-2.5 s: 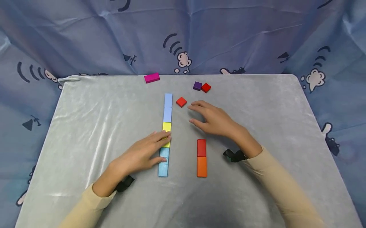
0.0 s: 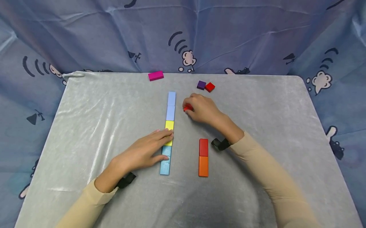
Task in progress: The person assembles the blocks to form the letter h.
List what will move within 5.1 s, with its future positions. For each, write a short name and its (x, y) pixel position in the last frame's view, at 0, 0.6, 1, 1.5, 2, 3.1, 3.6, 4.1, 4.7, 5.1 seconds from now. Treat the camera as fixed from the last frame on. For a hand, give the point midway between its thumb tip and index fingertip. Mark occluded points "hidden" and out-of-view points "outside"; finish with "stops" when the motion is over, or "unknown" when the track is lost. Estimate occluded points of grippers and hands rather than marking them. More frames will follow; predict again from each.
orange-red square block: (188, 108) (194, 114) (199, 121) (201, 130) (204, 134) stops
right hand: (192, 110) (197, 115) (202, 122) (206, 131) (207, 135) (207, 138) (208, 143) (207, 142) (208, 141) (208, 145)

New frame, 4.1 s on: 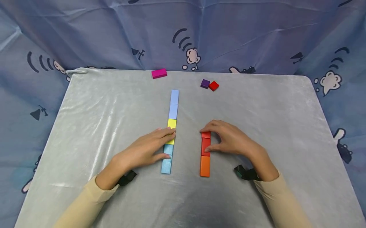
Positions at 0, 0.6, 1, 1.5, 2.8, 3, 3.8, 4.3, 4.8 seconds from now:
left hand: (178, 146) (179, 146) (179, 146) (179, 146) (179, 137) (179, 129) (174, 82) (172, 75) (171, 78)
right hand: (209, 142) (210, 141) (210, 145) (210, 148) (210, 154) stops

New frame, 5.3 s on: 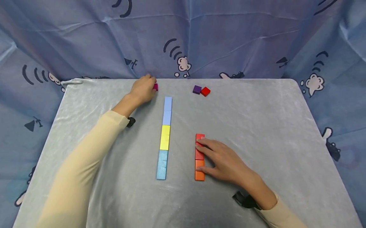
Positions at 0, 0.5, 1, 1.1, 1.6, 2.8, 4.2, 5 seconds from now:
magenta rectangular block: (155, 87) (153, 90) (168, 99) (169, 99) (175, 110) (181, 127) (180, 127) (178, 127)
left hand: (161, 87) (162, 90) (177, 98) (178, 99) (185, 109) (191, 127) (191, 127) (199, 104)

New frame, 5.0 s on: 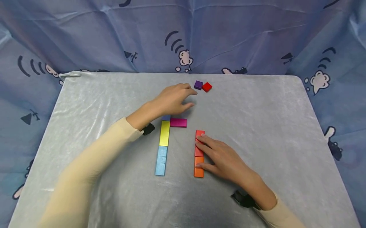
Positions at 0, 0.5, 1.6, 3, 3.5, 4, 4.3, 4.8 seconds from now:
purple square block: (198, 85) (198, 85) hidden (193, 106) (195, 118) (194, 123) (193, 124) (191, 124)
left hand: (201, 100) (207, 93) (206, 89) (202, 108) (203, 119) (202, 124) stops

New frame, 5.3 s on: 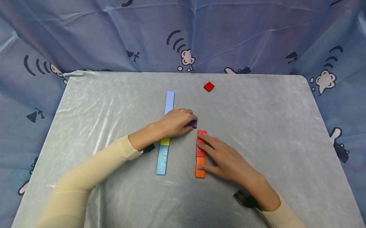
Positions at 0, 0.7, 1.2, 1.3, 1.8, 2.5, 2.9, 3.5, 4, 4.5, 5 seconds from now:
red square block: (209, 87) (209, 87) (209, 87) (209, 87) (209, 87) (209, 87) (209, 87) (207, 90) (206, 93) (206, 96) (206, 100)
left hand: (201, 125) (201, 124) (201, 124) (201, 125) (200, 125) (206, 108) (216, 94) (219, 91) (211, 94) (212, 98) (211, 101)

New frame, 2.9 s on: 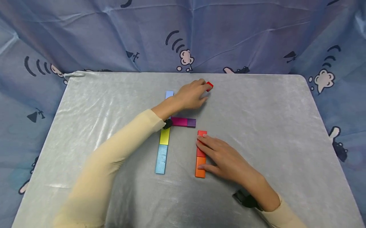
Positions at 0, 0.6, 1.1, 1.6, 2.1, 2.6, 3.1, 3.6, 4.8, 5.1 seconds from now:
red square block: (209, 85) (207, 89) (205, 93) (205, 95) (205, 99) (204, 104) (207, 118) (204, 124) stops
left hand: (215, 94) (218, 91) (210, 94) (211, 97) (210, 100) (211, 106) (213, 120) (210, 126) stops

